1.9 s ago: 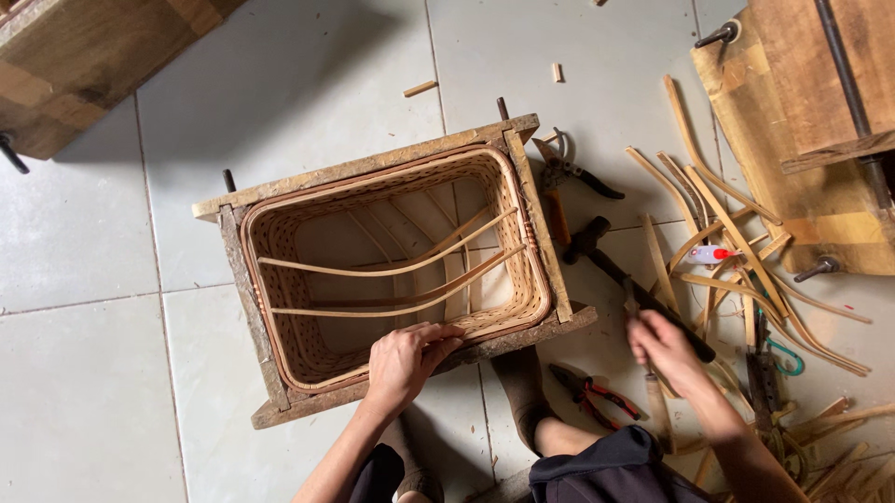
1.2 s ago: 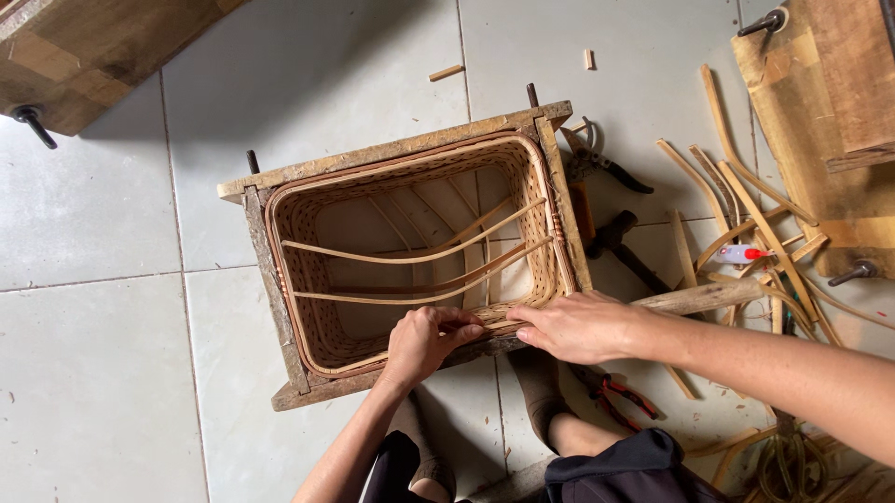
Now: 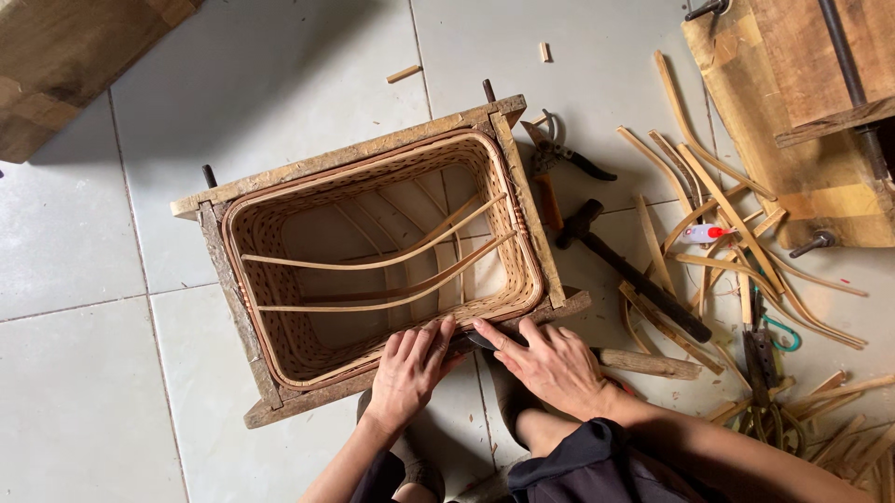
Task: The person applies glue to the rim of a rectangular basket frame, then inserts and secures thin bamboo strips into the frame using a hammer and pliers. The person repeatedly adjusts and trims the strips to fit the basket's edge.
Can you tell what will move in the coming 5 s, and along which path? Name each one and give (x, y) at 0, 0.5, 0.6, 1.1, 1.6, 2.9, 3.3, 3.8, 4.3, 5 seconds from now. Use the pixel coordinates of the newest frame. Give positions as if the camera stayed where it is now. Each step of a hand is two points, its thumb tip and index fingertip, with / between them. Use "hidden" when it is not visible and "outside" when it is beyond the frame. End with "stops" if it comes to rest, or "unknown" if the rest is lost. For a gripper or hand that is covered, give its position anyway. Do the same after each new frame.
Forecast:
wooden-handled knife: (593, 356) (617, 334) (640, 314) (640, 296) (633, 355) (688, 286) (625, 317) stops
dark hammer: (631, 274) (631, 274) (631, 274) (631, 274) (631, 274) (631, 274) (631, 274) (645, 256) (618, 340) (625, 315)
right hand: (502, 356)/(479, 323) (511, 348)/(485, 316) (524, 335)/(498, 304) (530, 326)/(507, 299) (534, 351)/(509, 315) (654, 277)/(647, 245) (590, 281)/(604, 253) (627, 247)/(629, 247) (601, 347)/(606, 328) (604, 317)/(609, 305)

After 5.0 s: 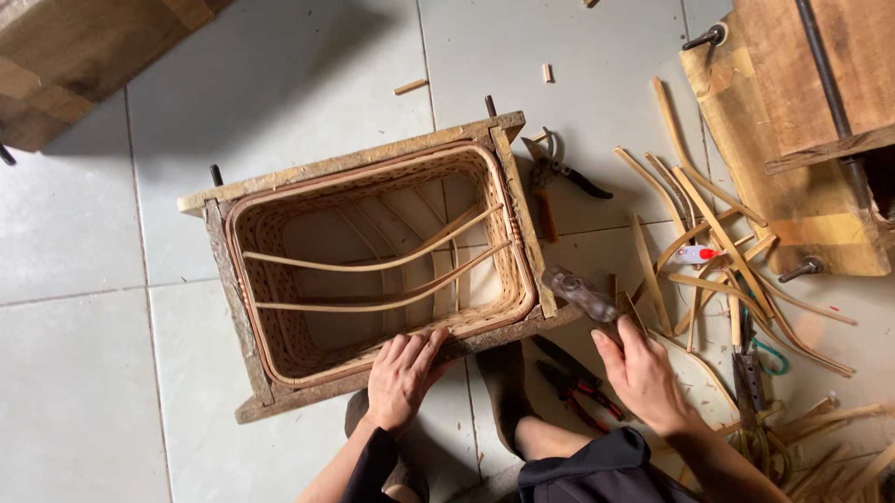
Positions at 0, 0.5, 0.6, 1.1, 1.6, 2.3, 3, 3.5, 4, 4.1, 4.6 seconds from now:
dark hammer: (615, 333) (585, 374) (613, 348) (574, 299) (565, 319) stops
tapered bamboo strip: (649, 272) (649, 272) (649, 272) (649, 272) (650, 258) (481, 231) (451, 252) stops
left hand: (447, 364)/(440, 325) (445, 363)/(438, 325) (446, 363)/(439, 325) (448, 347)/(441, 309) (430, 383)/(425, 345) (431, 373)/(425, 333) (432, 370)/(424, 332) (412, 310)/(418, 262) (387, 255)/(401, 212) (361, 213)/(383, 181) (364, 189)/(370, 190)
right hand: (595, 334)/(600, 322) (577, 369)/(581, 357) (596, 347)/(598, 334) (569, 296)/(574, 274) (646, 229)/(655, 216) (474, 141)/(461, 145) (421, 176)/(417, 189) (424, 178)/(422, 190) (416, 170)/(415, 177) (418, 173)/(418, 181) (419, 176)/(419, 187)

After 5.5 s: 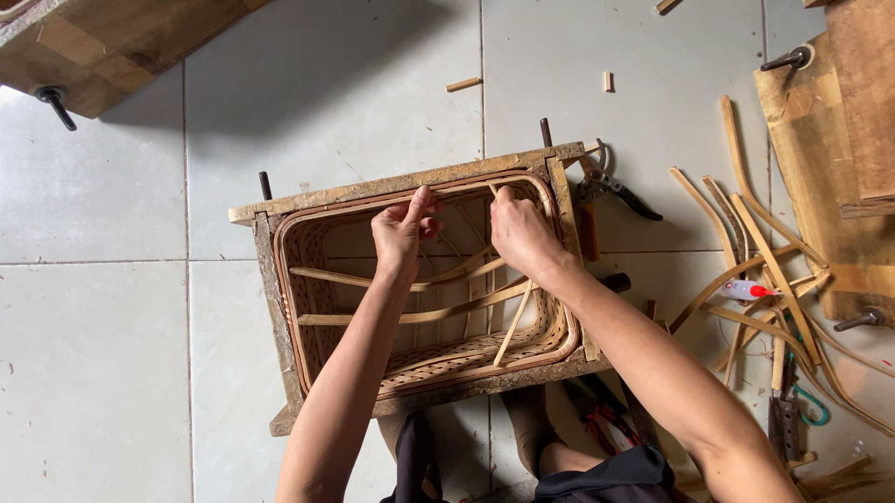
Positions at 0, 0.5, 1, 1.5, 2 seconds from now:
tapered bamboo strip: (529, 284) (514, 298) (529, 279) stops
curved bamboo strip: (713, 215) (713, 215) (717, 221) (707, 174) (476, 280)
left hand: (423, 190)/(433, 201) (418, 193)/(428, 204) (430, 415)/(434, 382) (438, 415)/(438, 372) (446, 414)/(436, 377)
right hand: (494, 201)/(494, 210) (484, 207)/(489, 222) (678, 180)/(693, 162) (691, 89)/(690, 89) (456, 201)/(444, 207)

